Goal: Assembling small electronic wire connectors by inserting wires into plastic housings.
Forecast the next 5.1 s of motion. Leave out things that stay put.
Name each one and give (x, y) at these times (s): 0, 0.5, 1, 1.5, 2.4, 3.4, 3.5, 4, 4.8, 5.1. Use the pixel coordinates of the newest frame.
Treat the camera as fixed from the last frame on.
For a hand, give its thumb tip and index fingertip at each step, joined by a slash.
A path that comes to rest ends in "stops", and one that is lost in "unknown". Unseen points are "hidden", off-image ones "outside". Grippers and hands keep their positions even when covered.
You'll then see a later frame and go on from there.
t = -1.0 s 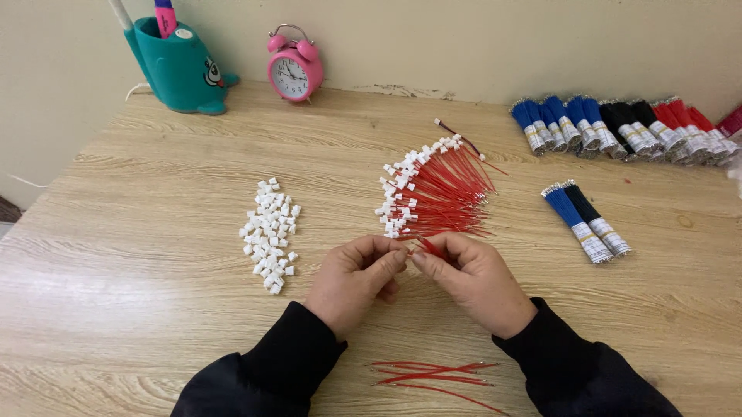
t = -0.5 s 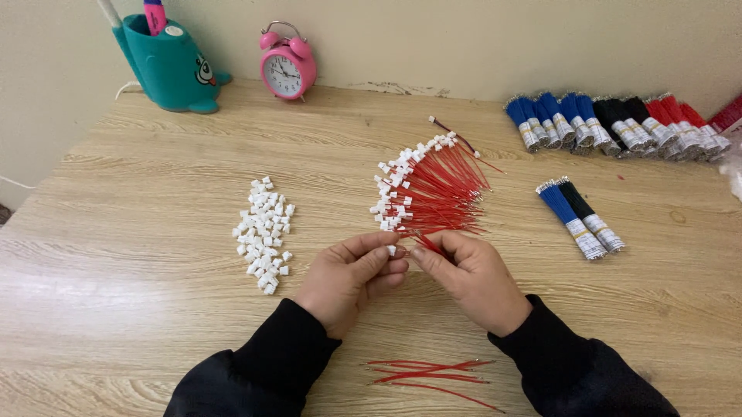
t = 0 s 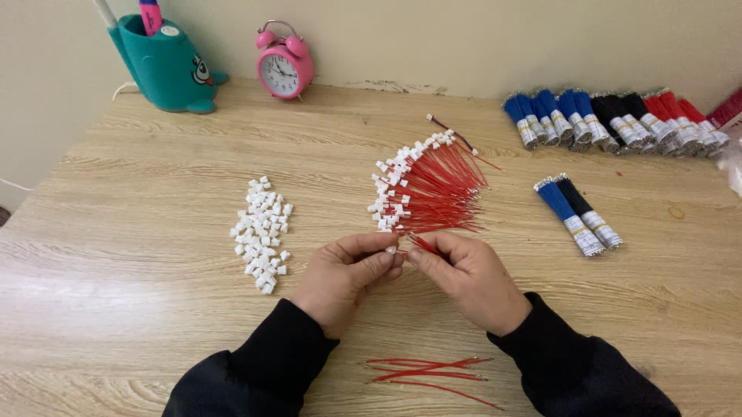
small bunch of red wires: (424, 244) (429, 245) (428, 247) (420, 254) (445, 220) (417, 243) (416, 240) (429, 245) (423, 249) (421, 251)
white plastic connector housing: (391, 249) (392, 250) (392, 251) (394, 254) (366, 261) stops
single red wire: (405, 253) (404, 253) (405, 253) (405, 255) (391, 260) stops
left hand: (393, 257)/(396, 240) (394, 259)/(396, 240) (396, 260)/(398, 241) (402, 262)/(402, 247) (292, 251)/(282, 253) (396, 250)/(398, 248) (396, 248)/(398, 247) (381, 241)/(391, 237) (389, 250)/(398, 240) (389, 248)/(398, 240)
right hand: (409, 246)/(399, 249) (414, 254)/(410, 253) (410, 254)/(409, 252) (403, 255)/(400, 255) (444, 225)/(438, 228) (408, 245)/(394, 244) (415, 241)/(403, 242) (408, 254)/(406, 247) stops

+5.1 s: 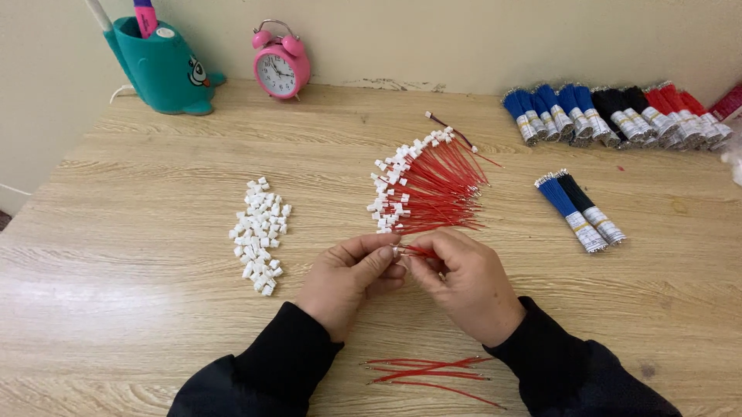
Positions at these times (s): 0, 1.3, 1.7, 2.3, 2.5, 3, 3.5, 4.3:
small bunch of red wires: (421, 251) (433, 231) (420, 241) (421, 250) (421, 251) (412, 248) (412, 250) (430, 251)
white plastic connector housing: (394, 250) (371, 253) (371, 253) (371, 253) (371, 253) hidden hidden hidden
white plastic connector housing: hidden hidden hidden (302, 258) hidden hidden hidden (387, 249)
left hand: (389, 249)/(398, 240) (293, 270)/(290, 265) (304, 259)/(309, 266) (306, 267)/(307, 251) (315, 265)/(313, 267) (376, 250)/(389, 240) (396, 256)/(397, 253) (383, 253)/(390, 240)
right hand: (404, 255)/(405, 250) (421, 240)/(425, 249) (420, 241)/(415, 240) (409, 258)/(403, 251) (407, 258)/(402, 253) (406, 258)/(395, 253) (404, 259)/(393, 252) (406, 255)/(400, 248)

